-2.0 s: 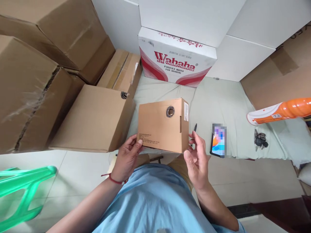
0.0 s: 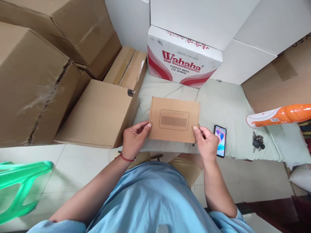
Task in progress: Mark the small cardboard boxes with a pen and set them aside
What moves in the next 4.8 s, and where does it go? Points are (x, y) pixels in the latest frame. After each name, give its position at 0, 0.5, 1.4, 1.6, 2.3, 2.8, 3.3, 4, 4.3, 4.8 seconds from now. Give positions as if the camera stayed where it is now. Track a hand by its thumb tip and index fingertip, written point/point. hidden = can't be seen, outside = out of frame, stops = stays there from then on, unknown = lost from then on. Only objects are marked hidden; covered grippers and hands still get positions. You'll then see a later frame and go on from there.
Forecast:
small flat brown box with round black mark and printed text: (174, 120) (176, 122) (171, 129) (167, 133) stops
white pen with black grip: (197, 128) (197, 128) (197, 128) (197, 128) (196, 135) (204, 131) (197, 127) (193, 128) (192, 128) (194, 129)
left hand: (152, 124)/(150, 122) (153, 123)/(154, 124) (129, 118)/(142, 125) (143, 136)/(141, 130) (172, 141)/(174, 135) stops
right hand: (194, 127)/(194, 131) (200, 123)/(199, 132) (198, 139)/(199, 128) (193, 140)/(191, 132) (195, 134)/(199, 124) (204, 120)/(200, 129) (186, 124)/(185, 125) (183, 123)/(183, 122) (182, 123)/(181, 124) (186, 124)/(184, 125)

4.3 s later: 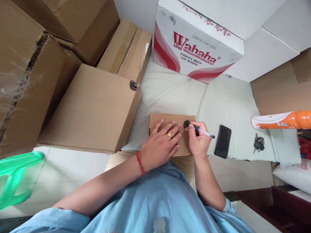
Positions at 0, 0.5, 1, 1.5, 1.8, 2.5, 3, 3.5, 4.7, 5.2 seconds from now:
small flat brown box with round black mark and printed text: (173, 135) (172, 135) (172, 135) (172, 135) (172, 136) (172, 137) (172, 137) (172, 136) (181, 137) (181, 137)
white pen with black grip: (202, 131) (204, 133) (204, 131) (205, 132) (205, 134) (205, 137) (202, 136) (205, 136) (213, 135) (213, 135)
right hand: (191, 125)/(189, 124) (195, 125)/(192, 126) (195, 124)/(193, 125) (196, 125)/(195, 126) (197, 127)/(196, 128) (194, 129)/(192, 131) (191, 128)/(189, 129) (196, 129)/(195, 132) (213, 143)/(227, 144) (214, 148)/(226, 145)

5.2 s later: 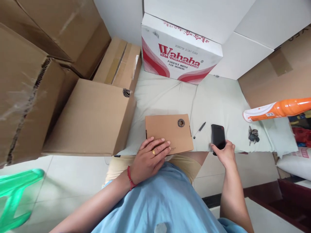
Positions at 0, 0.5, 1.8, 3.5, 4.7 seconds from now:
small flat brown box with round black mark and printed text: (169, 134) (169, 134) (169, 134) (237, 95) (237, 94)
black smartphone: (218, 138) (192, 138) (216, 137) (202, 135) (202, 135)
left hand: (165, 155)/(172, 149) (169, 151)/(177, 145) (169, 151)/(178, 145) (156, 141)/(157, 134) unknown
right hand: (211, 144)/(222, 140) (182, 150)/(198, 136) (205, 142)/(219, 139) (254, 100)/(240, 105) (157, 138)/(154, 140)

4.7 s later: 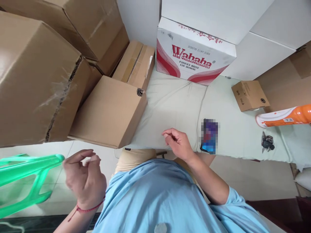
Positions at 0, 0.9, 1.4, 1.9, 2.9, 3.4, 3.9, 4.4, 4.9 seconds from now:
plain taped brown box with black corner mark: (109, 112) (133, 111) (155, 109) (171, 124) (182, 121) (159, 120) (162, 120) (171, 124) (170, 116)
right hand: (165, 134)/(162, 136) (171, 123)/(169, 125) (182, 126)/(176, 119) (194, 135)/(193, 132) (222, 137)/(212, 134) (189, 162)/(197, 136) (185, 165)/(195, 144) (211, 144)/(206, 129) (207, 138)/(201, 128)

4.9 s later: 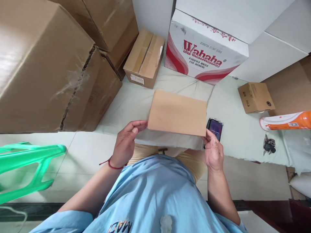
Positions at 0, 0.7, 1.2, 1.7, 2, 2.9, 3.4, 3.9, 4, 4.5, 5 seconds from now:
plain taped brown box with black corner mark: (178, 113) (181, 116) (181, 128) (173, 124) (165, 121) (182, 118) (193, 121) (197, 121) (197, 121) (195, 121) (194, 122)
white pen with black grip: (208, 124) (208, 124) (208, 124) (208, 124) (208, 124) hidden hidden hidden hidden (288, 112) (195, 97)
black smartphone: (215, 131) (215, 131) (215, 131) (215, 131) (215, 131) (213, 134) (227, 138) (233, 137) stops
left hand: (138, 128)/(145, 123) (142, 141)/(146, 128) (129, 131)/(135, 123) (137, 122)/(137, 124) (126, 120)/(133, 126) (161, 137)/(154, 113) (172, 138)/(168, 115) (172, 140)/(169, 120) (173, 144)/(177, 129) (189, 139)/(196, 128) (191, 140)/(196, 129)
right hand: (213, 137)/(206, 128) (216, 148)/(215, 131) (226, 161)/(218, 134) (197, 151)/(199, 135) (190, 153)/(200, 136) (204, 140)/(221, 132) (218, 144)/(233, 139) (214, 128)/(215, 127) (212, 128)/(213, 126) (269, 116)/(266, 114) (182, 94)/(184, 94)

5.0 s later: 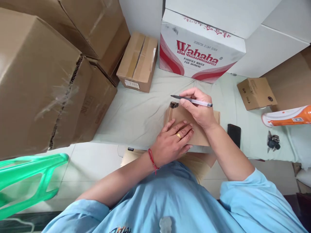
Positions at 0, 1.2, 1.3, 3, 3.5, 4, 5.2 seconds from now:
plain taped brown box with black corner mark: (192, 126) (193, 124) (193, 124) (191, 125) (191, 125) (191, 125) (198, 123)
white pen with black grip: (192, 100) (194, 98) (192, 99) (197, 99) (194, 101) (253, 110) hidden
right hand: (177, 99)/(180, 98) (181, 102)/(181, 105) (179, 103)/(180, 105) (184, 101)/(185, 104) (179, 100)/(180, 103) (246, 103)/(242, 98) (224, 146)/(236, 144)

